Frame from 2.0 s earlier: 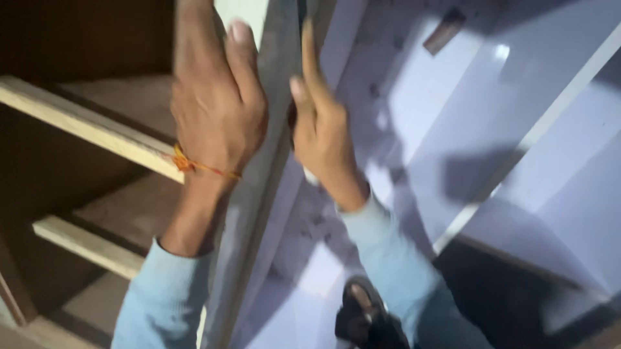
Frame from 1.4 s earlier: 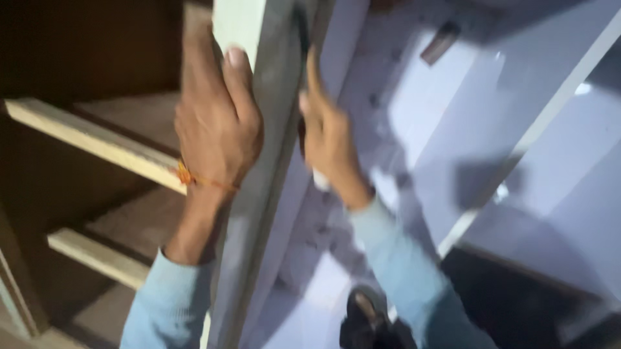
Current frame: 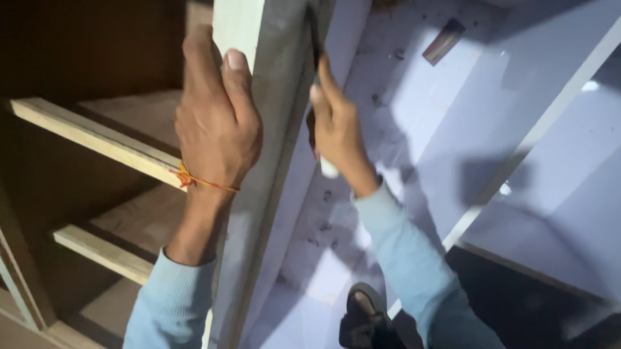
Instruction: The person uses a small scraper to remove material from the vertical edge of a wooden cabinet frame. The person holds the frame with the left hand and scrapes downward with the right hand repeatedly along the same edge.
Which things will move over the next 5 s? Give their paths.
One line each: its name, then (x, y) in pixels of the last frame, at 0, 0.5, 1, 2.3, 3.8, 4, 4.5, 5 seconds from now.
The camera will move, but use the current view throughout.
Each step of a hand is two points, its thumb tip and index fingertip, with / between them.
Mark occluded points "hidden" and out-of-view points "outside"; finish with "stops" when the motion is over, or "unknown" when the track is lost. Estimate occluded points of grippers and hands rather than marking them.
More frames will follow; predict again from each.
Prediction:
small scraper with dark blade and white handle: (317, 78) (314, 110) (316, 126) (312, 110) (310, 124) (311, 100) (309, 103) (306, 118)
left hand: (232, 64)/(209, 34) (233, 55)/(211, 29) (235, 58)/(214, 34) (234, 45)/(214, 25) (231, 45)/(206, 9) (233, 73)/(213, 44) (224, 65)/(205, 43) (225, 45)/(207, 25)
right hand: (312, 110)/(318, 78) (324, 135)/(319, 91) (319, 130)/(316, 92) (316, 121)/(317, 72) (314, 123)/(312, 84) (315, 141)/(315, 104) (314, 125)/(312, 93) (314, 125)/(312, 86)

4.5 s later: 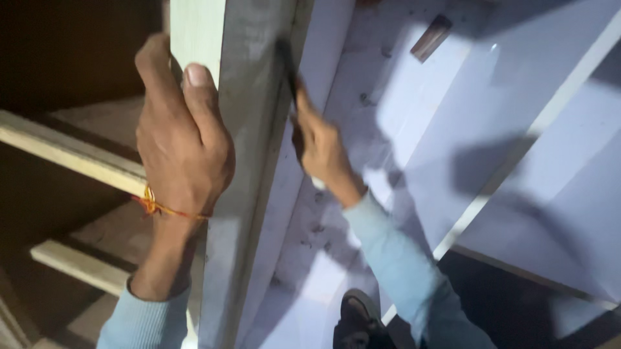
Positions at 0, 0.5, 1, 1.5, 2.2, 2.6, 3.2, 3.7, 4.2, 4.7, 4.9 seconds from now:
small scraper with dark blade and white handle: (296, 105) (293, 122) (295, 137) (287, 98) (291, 149) (298, 109) (294, 105) (284, 142) (278, 153) (283, 123) (277, 134)
left hand: (191, 75)/(171, 49) (189, 54)/(170, 30) (189, 57)/(168, 27) (196, 78)/(178, 54) (200, 59)/(170, 18) (210, 76)/(181, 39) (215, 85)/(185, 49) (211, 59)/(178, 18) (210, 68)/(182, 25) (207, 74)/(178, 31) (208, 60)/(178, 23)
right hand: (302, 128)/(300, 94) (302, 128)/(298, 88) (293, 128)/(290, 85) (305, 158)/(293, 118) (299, 124)/(290, 80) (302, 140)/(299, 94) (295, 141)/(295, 95) (289, 153)/(289, 113) (284, 164)/(287, 125) (289, 157)/(282, 112) (290, 158)/(284, 109)

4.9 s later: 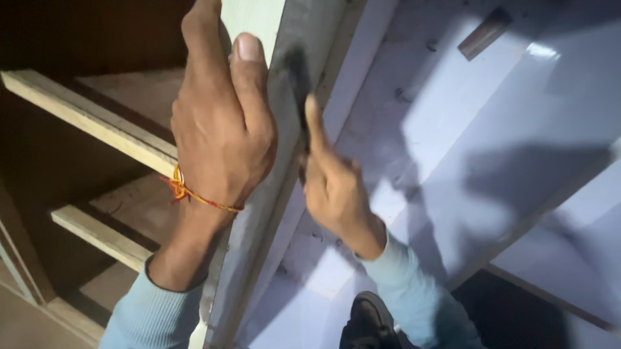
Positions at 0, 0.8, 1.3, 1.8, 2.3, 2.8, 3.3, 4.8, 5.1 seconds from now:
small scraper with dark blade and white handle: (306, 131) (303, 146) (304, 127) (305, 141) (305, 167) (310, 135) (309, 154) (447, 304) (438, 286)
left hand: (245, 45)/outside (240, 25)/outside (247, 48)/(223, 9) (244, 46)/outside (246, 56)/(215, 5) (244, 63)/(214, 6) (255, 45)/outside (404, 316)/(405, 293) (416, 249)/(399, 243)
right hand: (316, 158)/(317, 105) (310, 156)/(312, 100) (315, 153)/(320, 110) (306, 152)/(308, 95) (305, 150)/(308, 86) (315, 170)/(321, 124) (315, 138)/(313, 73) (442, 278)/(462, 260) (446, 294)/(448, 266)

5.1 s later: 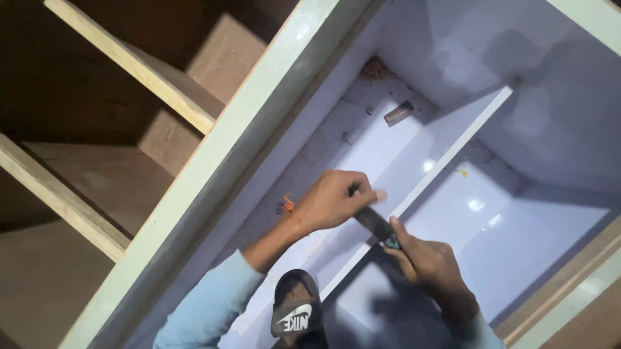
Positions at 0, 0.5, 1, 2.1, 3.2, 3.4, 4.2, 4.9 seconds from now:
small scraper with dark blade and white handle: (384, 235) (375, 285) (396, 274) (404, 284) (332, 194) (290, 165) (286, 107) (310, 80)
left hand: (373, 197)/(360, 199) (292, 67)/(314, 19) (283, 88)/(301, 45) (271, 118)/(281, 92) (274, 172)/(279, 159) (252, 108)/(242, 72) (259, 95)/(242, 35) (261, 100)/(248, 39)
right hand: (387, 252)/(391, 220) (374, 298)/(379, 263) (390, 282)/(404, 254) (394, 286)/(406, 262) (329, 204)/(333, 178) (286, 172)/(294, 150) (286, 116)/(295, 100) (311, 84)/(315, 69)

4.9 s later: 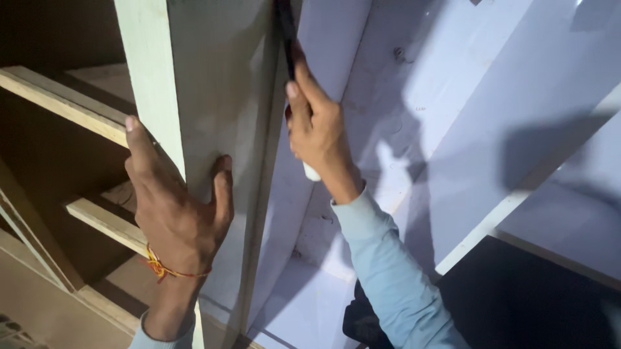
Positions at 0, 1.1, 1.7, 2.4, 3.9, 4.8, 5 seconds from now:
small scraper with dark blade and white handle: (291, 76) (296, 69) (318, 9) outside (391, 231) (379, 226) (339, 228)
left hand: (220, 163)/(128, 133) (225, 174)/(129, 137) (224, 183)/(133, 151) (227, 190)/(145, 160) (310, 61)/(294, 10) (379, 204)/(386, 200) (339, 204)/(344, 200)
right hand: (292, 86)/(295, 48) (294, 66)/(296, 30) (311, 14)/outside outside (387, 244)/(389, 201) (392, 265)/(395, 236) outside/(480, 342)

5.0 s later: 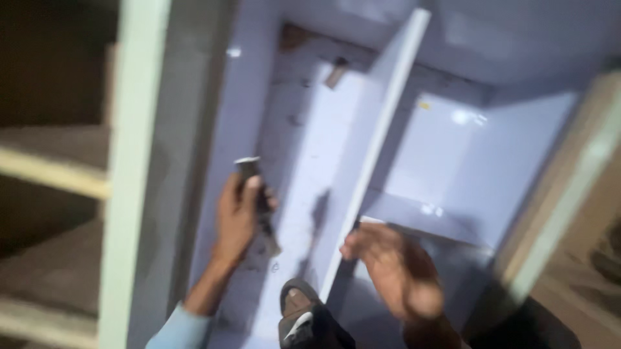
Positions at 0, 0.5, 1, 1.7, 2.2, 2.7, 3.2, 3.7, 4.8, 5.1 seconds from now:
small scraper with dark blade and white handle: (260, 204) (162, 189) (136, 192) (106, 196) (101, 186) (99, 183) stops
left hand: (257, 179)/(262, 182) (172, 186)/(164, 186) unknown
right hand: (397, 259)/(362, 229) (462, 258)/(411, 233) (458, 314)/(419, 314) (179, 64)/(188, 25) (147, 90)/(173, 32) (142, 79)/(163, 20) (176, 34)/outside (177, 38)/outside (140, 119)/(170, 57) (166, 82)/(193, 45)

